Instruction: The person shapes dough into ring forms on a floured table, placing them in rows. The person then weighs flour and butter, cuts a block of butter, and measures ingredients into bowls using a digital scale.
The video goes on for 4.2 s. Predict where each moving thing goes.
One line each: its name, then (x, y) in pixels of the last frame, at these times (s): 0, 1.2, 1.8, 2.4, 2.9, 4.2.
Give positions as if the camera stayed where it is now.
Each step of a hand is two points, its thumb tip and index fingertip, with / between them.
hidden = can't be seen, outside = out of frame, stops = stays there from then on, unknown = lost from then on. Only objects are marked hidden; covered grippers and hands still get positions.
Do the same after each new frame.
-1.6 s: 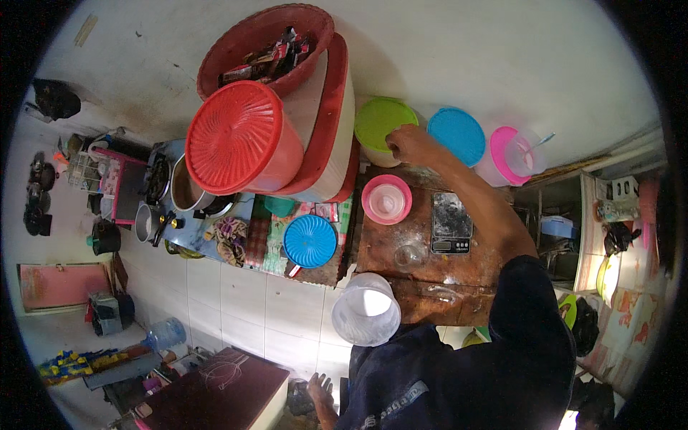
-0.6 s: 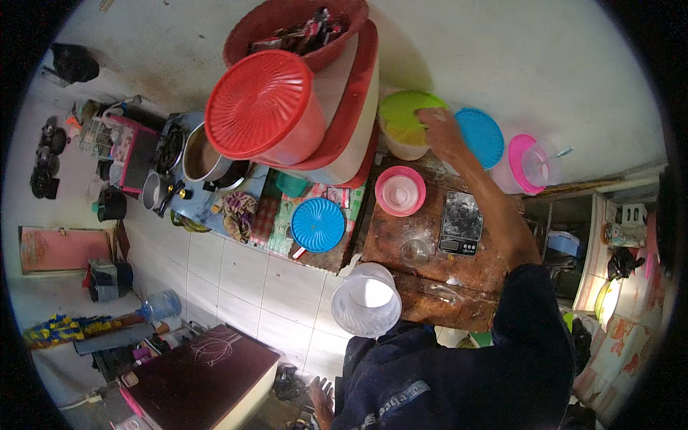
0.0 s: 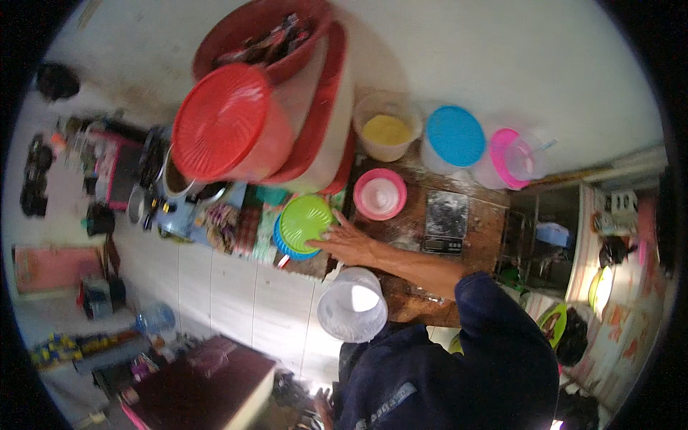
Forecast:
blue plastic lid: (455, 135) (451, 139) (458, 141) (368, 208) (310, 227) (310, 227)
small translucent plastic tub: (527, 158) (527, 158) (527, 158) (527, 158) (527, 158) (476, 274)
metal spoon: (541, 148) (541, 148) (541, 148) (541, 148) (541, 148) (489, 264)
left hand: (319, 391)/(320, 388) (312, 382)/(311, 377) (308, 384)/(308, 382) (309, 384)/(310, 381) (301, 356)/(299, 345) (289, 367)/(290, 367)
right hand: (332, 251)/(317, 244) (447, 118)/(441, 106) (451, 111)/(452, 104) (392, 194)/(389, 180) (474, 192)/(481, 185) (484, 283)/(491, 267)

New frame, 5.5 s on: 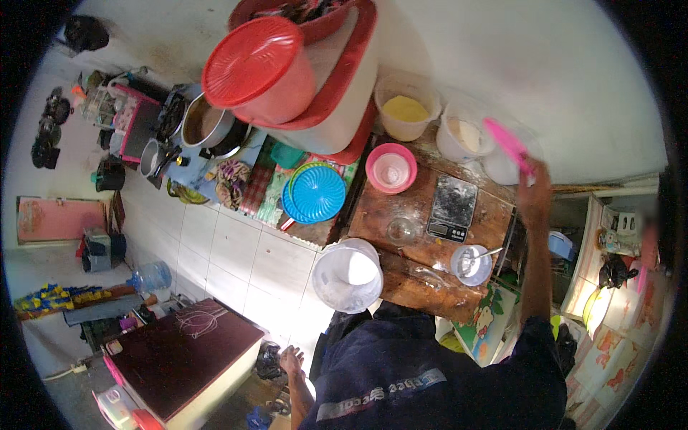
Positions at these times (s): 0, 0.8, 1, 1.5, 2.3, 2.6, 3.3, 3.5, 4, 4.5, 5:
pink plastic lid: (509, 146) (318, 193) stops
metal spoon: (484, 255) (484, 255) (484, 255) (484, 255) (484, 255) (484, 255) (484, 255) (484, 255) (489, 257) (481, 271) (552, 174)
small white bowl: (391, 170) (392, 171) (406, 168) (498, 210) (508, 210) (463, 197) stops
left hand: (290, 347)/(290, 345) (266, 330)/(268, 329) (271, 333)/(275, 330) (289, 327)/(289, 324) (298, 331)/(299, 329) (300, 336)/(300, 333) (308, 342)/(308, 340) (310, 338)/(310, 334) (309, 324)/(309, 320) (304, 320)/(305, 317) (294, 329)/(295, 326)
right hand: (524, 167)/(524, 157) (400, 162)/(410, 154) (419, 160)/(429, 159) (505, 215)/(512, 210) (514, 215)/(519, 208) (476, 199)/(484, 194) (452, 234)/(462, 228) (453, 231)/(463, 228) (492, 246)/(500, 242) (475, 277)/(476, 272) (555, 180)/(552, 177)

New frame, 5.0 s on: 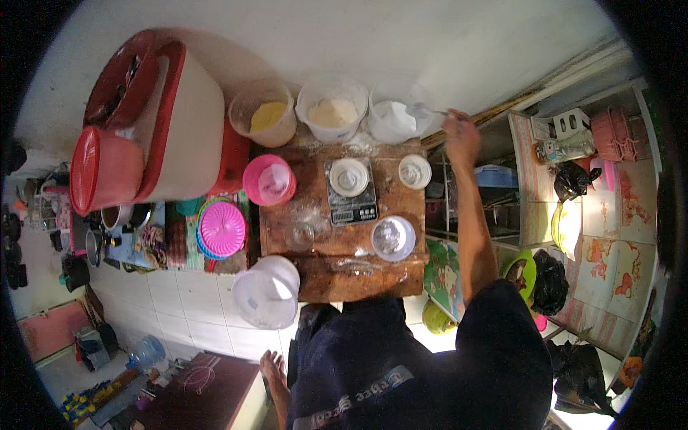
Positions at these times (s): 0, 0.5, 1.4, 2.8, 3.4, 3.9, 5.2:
metal spoon: (432, 111) (406, 101) (425, 105) (414, 151) (407, 117) (393, 92) (364, 105)
left hand: (266, 355)/(267, 352) (279, 378)/(280, 376) (273, 362)/(273, 360) (367, 250)/(361, 235) (382, 230)/(369, 217) (388, 226)/(373, 216) (349, 242)/(349, 239)
right hand: (450, 115)/(448, 113) (406, 109)/(411, 102) (440, 101)/(435, 102) (434, 150)/(429, 152) (425, 122)/(425, 118) (418, 109)/(416, 104) (379, 89)/(375, 94)

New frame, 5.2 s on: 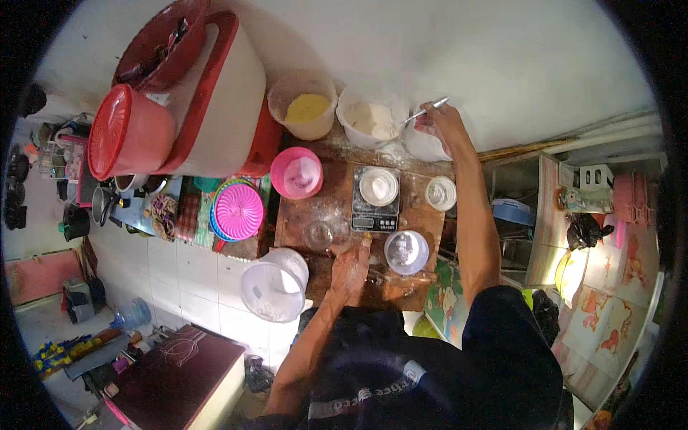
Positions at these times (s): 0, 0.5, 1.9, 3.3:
metal spoon: (413, 117) (388, 191) (381, 106) (419, 155)
left hand: (367, 247)/(366, 243) (368, 249)/(365, 252) (400, 235)/(391, 223) (393, 231)/(384, 224)
right hand: (425, 102)/(419, 106) (395, 206)/(395, 194) (389, 101)/(386, 99) (436, 154)/(430, 152)

